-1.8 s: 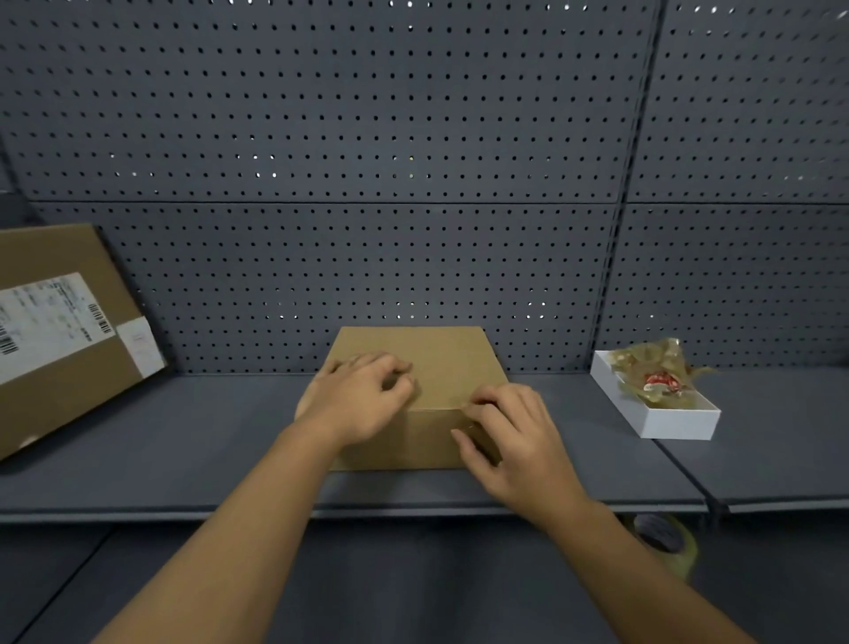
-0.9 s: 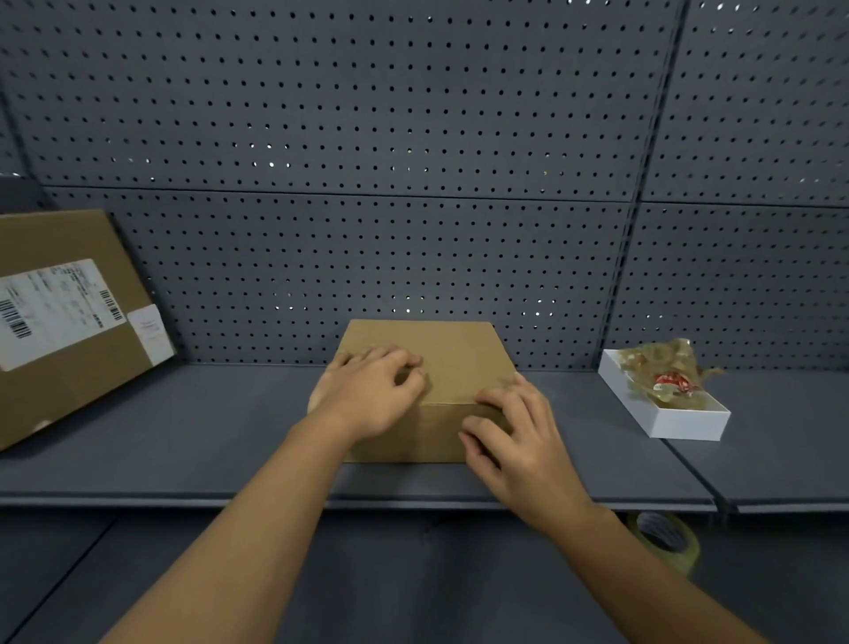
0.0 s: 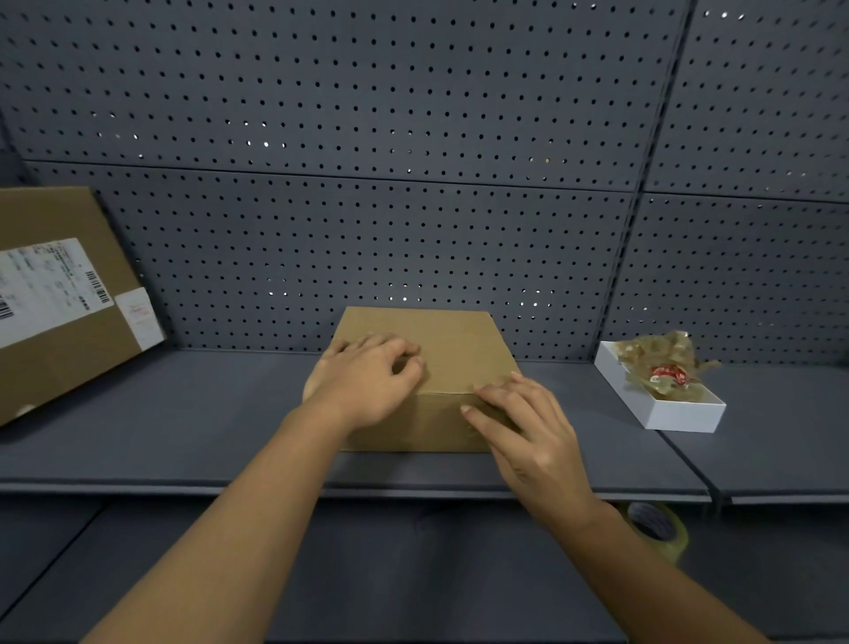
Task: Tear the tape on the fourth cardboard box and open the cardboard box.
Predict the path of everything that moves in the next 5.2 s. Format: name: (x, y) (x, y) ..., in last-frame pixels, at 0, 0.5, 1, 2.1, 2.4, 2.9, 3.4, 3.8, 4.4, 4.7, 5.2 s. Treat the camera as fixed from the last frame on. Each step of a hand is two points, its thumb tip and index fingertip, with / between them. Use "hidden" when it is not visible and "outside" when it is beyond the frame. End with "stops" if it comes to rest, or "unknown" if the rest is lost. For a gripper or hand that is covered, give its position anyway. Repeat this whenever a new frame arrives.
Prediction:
small brown cardboard box: (419, 378) (419, 378) (419, 378) (419, 378) (419, 378) (419, 378) (421, 378) (422, 336) (418, 323) stops
left hand: (419, 355)/(417, 345) (419, 355)/(417, 344) (417, 355)/(417, 345) (420, 355)/(417, 345) (418, 354)/(417, 346) (452, 371)/(422, 345) (444, 425)/(444, 351) (474, 318)/(450, 306) (476, 239)/(441, 264) (471, 231)/(440, 260) (468, 229)/(433, 256)
right hand: (495, 410)/(478, 402) (495, 407)/(479, 401) (498, 408)/(480, 406) (496, 407)/(480, 402) (490, 410)/(481, 406) (475, 446)/(486, 417) (484, 439)/(484, 414) (497, 347)/(512, 309) (488, 236)/(503, 247) (489, 228)/(497, 244) (485, 223)/(488, 233)

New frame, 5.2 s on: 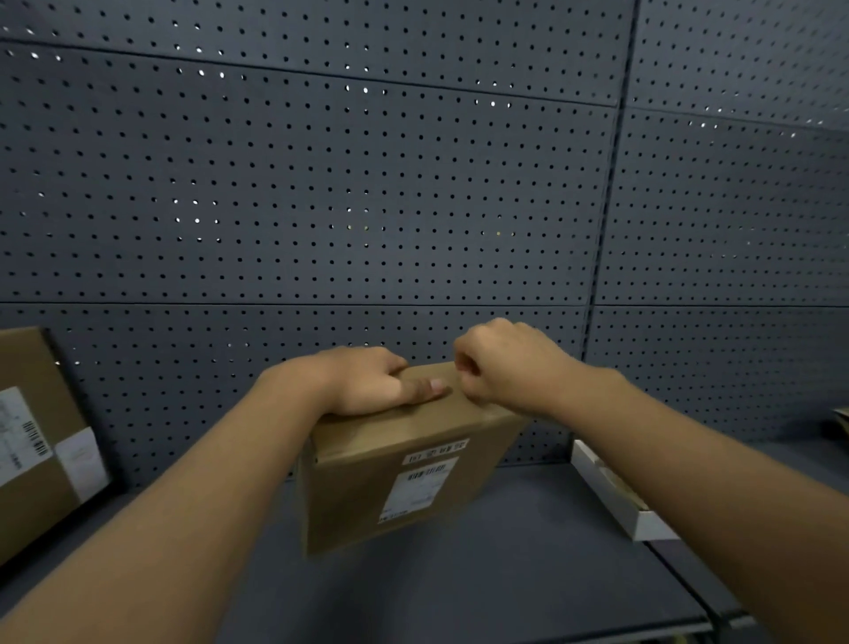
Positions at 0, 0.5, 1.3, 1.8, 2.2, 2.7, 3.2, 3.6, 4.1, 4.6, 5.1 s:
left hand: (454, 380)/(415, 390) (452, 379)/(416, 378) (446, 371)/(412, 401) (447, 372)/(413, 401) (447, 373)/(412, 401) (444, 370)/(412, 399) (440, 366)/(410, 395) (439, 367)/(407, 393) (438, 366)/(408, 393) (438, 365)/(409, 392) (436, 365)/(399, 394)
right hand: (467, 364)/(470, 373) (467, 379)/(469, 379) (486, 395)/(484, 391) (472, 388)/(471, 385) (471, 389)/(472, 388) (471, 392)/(473, 390) (467, 384)/(469, 387) (466, 381)/(469, 393) (467, 381)/(465, 381) (465, 375)/(468, 382) (468, 385)/(475, 387)

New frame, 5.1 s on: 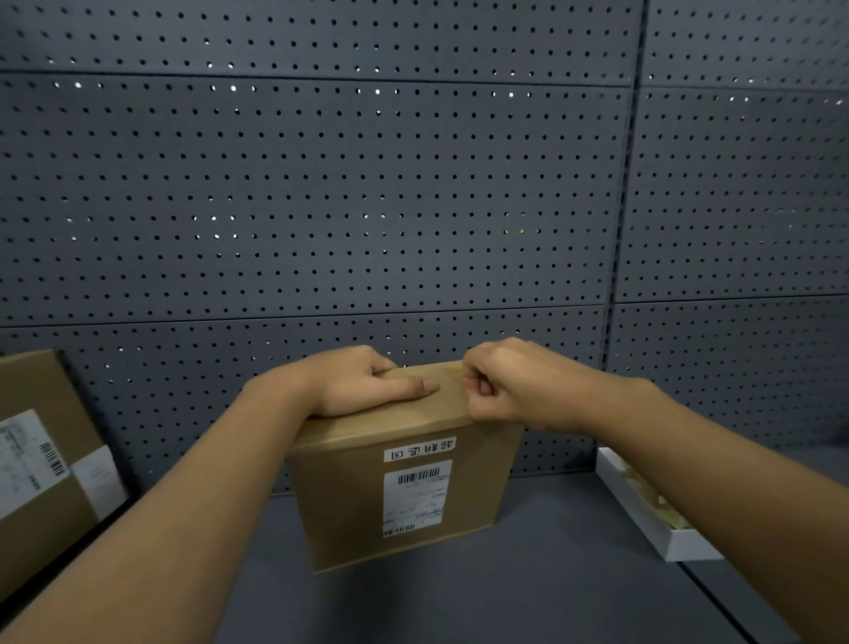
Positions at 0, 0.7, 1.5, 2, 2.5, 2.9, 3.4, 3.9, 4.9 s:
small brown cardboard box: (403, 463) (407, 466) (406, 463) (410, 460) (407, 456) (426, 446) (423, 443) stops
left hand: (438, 378)/(402, 409) (437, 384)/(404, 412) (436, 384)/(393, 400) (437, 389)/(418, 361) (433, 382)/(404, 377) (451, 376)/(431, 336) (439, 377)/(436, 341) (437, 380)/(438, 348) (460, 378)/(437, 366)
right hand: (473, 398)/(480, 401) (463, 406)/(478, 402) (467, 397)/(483, 399) (463, 403)/(486, 407) (488, 367)/(495, 380) (470, 379)/(497, 378) (458, 407)/(488, 385) (469, 393)/(493, 393) (483, 380)/(525, 369)

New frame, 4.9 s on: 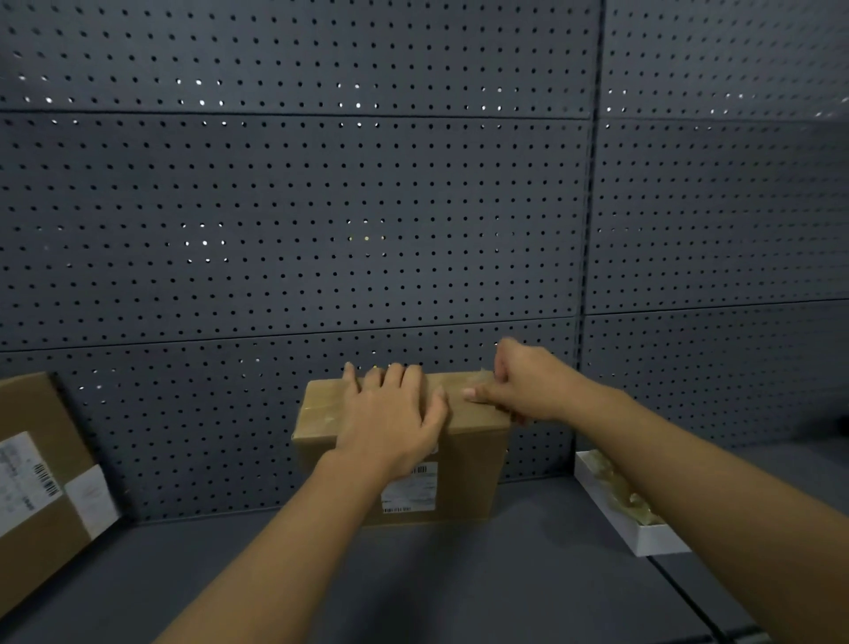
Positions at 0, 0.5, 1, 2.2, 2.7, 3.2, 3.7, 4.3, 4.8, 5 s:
small brown cardboard box: (406, 449) (397, 449) (390, 455) (433, 460) (393, 459) (391, 474) (413, 474) (412, 474) (425, 475) (428, 477)
strip of packing tape: hidden (498, 392) (495, 404) (404, 312) (447, 344) (426, 346) (469, 356) (492, 343) (484, 317) (490, 299)
left hand: (439, 389)/(419, 379) (431, 391)/(408, 387) (420, 402)/(401, 391) (368, 346)/(390, 333) (266, 379)/(314, 371) (338, 373)/(345, 360) (367, 382)/(378, 366) (372, 377)/(376, 374) (424, 376)/(420, 368) (425, 380)/(421, 364)
right hand: (460, 391)/(500, 379) (502, 370)/(525, 392) (491, 375)/(516, 398) (395, 315)/(401, 355) (461, 315)/(447, 342) (429, 320)/(415, 336) (482, 327)/(486, 331) (511, 312)/(493, 330) (505, 266)/(468, 341) (458, 280)/(480, 342)

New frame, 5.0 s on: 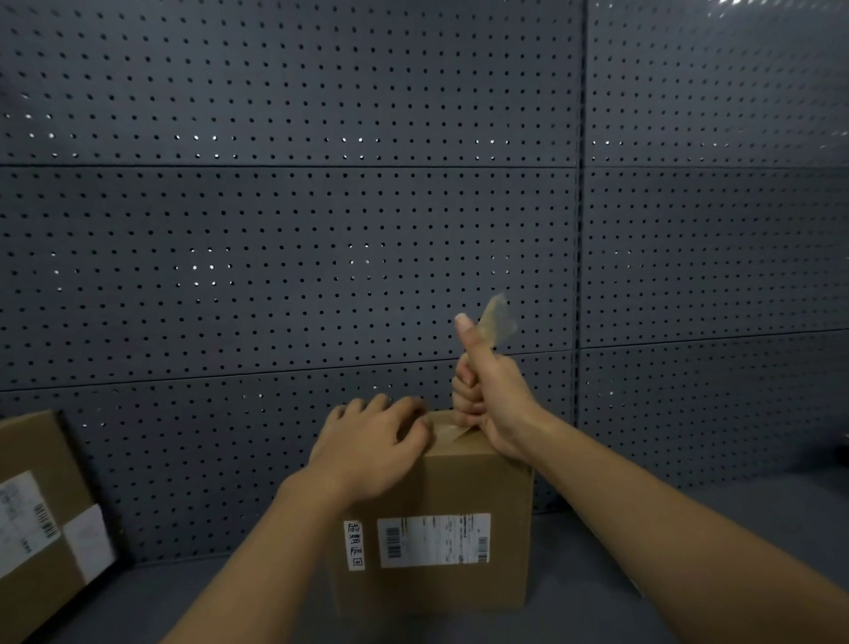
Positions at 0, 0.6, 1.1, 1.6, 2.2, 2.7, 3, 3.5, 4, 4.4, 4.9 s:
small brown cardboard box: (430, 515) (428, 515) (425, 517) (430, 530) (432, 531) (433, 532) (432, 527) (435, 527) (437, 527) (440, 541) (420, 556)
strip of packing tape: (488, 339) (491, 425) (512, 410) (577, 423) (540, 409) (544, 430) (583, 459) (614, 500) (603, 499) hidden hidden
left hand: (427, 417)/(422, 399) (430, 412)/(427, 407) (423, 415)/(425, 407) (428, 414)/(432, 409) (429, 407)/(431, 405) (430, 409)/(435, 409) (434, 409)/(435, 412) (434, 410)/(433, 413) (436, 409)/(437, 411) (424, 410)/(448, 424) (423, 442)/(432, 426)
right hand: (457, 322)/(479, 380) (471, 436)/(488, 420) (505, 436)/(528, 429) (552, 427)/(552, 428) (546, 388)/(533, 434) (560, 438)/(564, 468) (606, 451)/(618, 454) (619, 504)/(629, 509) (621, 486)/(630, 484) (534, 459)/(515, 424) (458, 489)/(442, 456)

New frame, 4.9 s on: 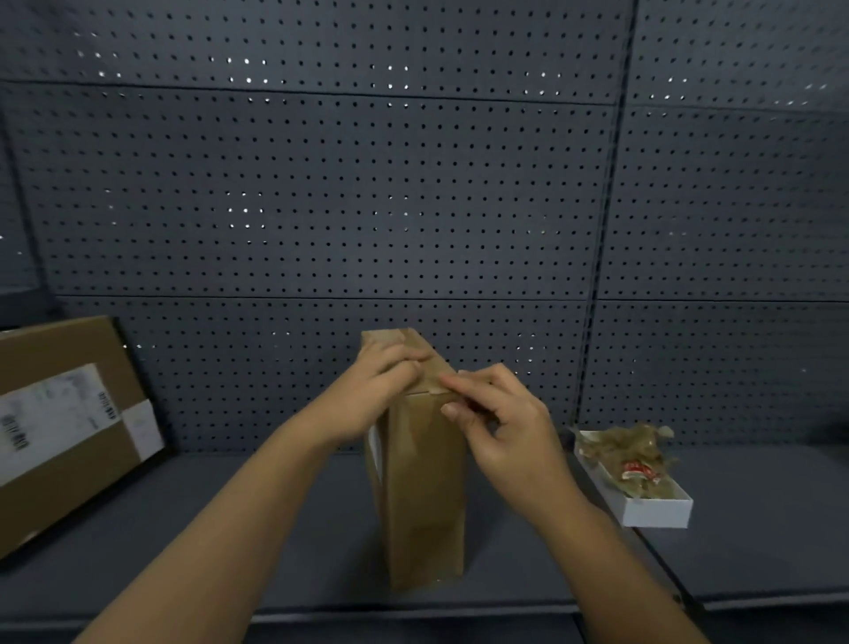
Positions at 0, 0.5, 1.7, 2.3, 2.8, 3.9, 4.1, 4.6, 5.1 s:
left hand: (425, 362)/(437, 352) (405, 353)/(442, 352) (398, 358)/(437, 353) (399, 358)/(437, 351) (398, 359)/(435, 352) (402, 352)/(442, 351) (396, 352)/(437, 350) (415, 348)/(438, 352) (430, 358)/(433, 366)
right hand: (453, 402)/(441, 372) (462, 432)/(456, 384) (447, 423)/(449, 401) (450, 420)/(450, 400) (448, 425)/(446, 402) (462, 391)/(460, 384) (465, 401)/(468, 397) (466, 435)/(479, 428) (471, 430)/(473, 427)

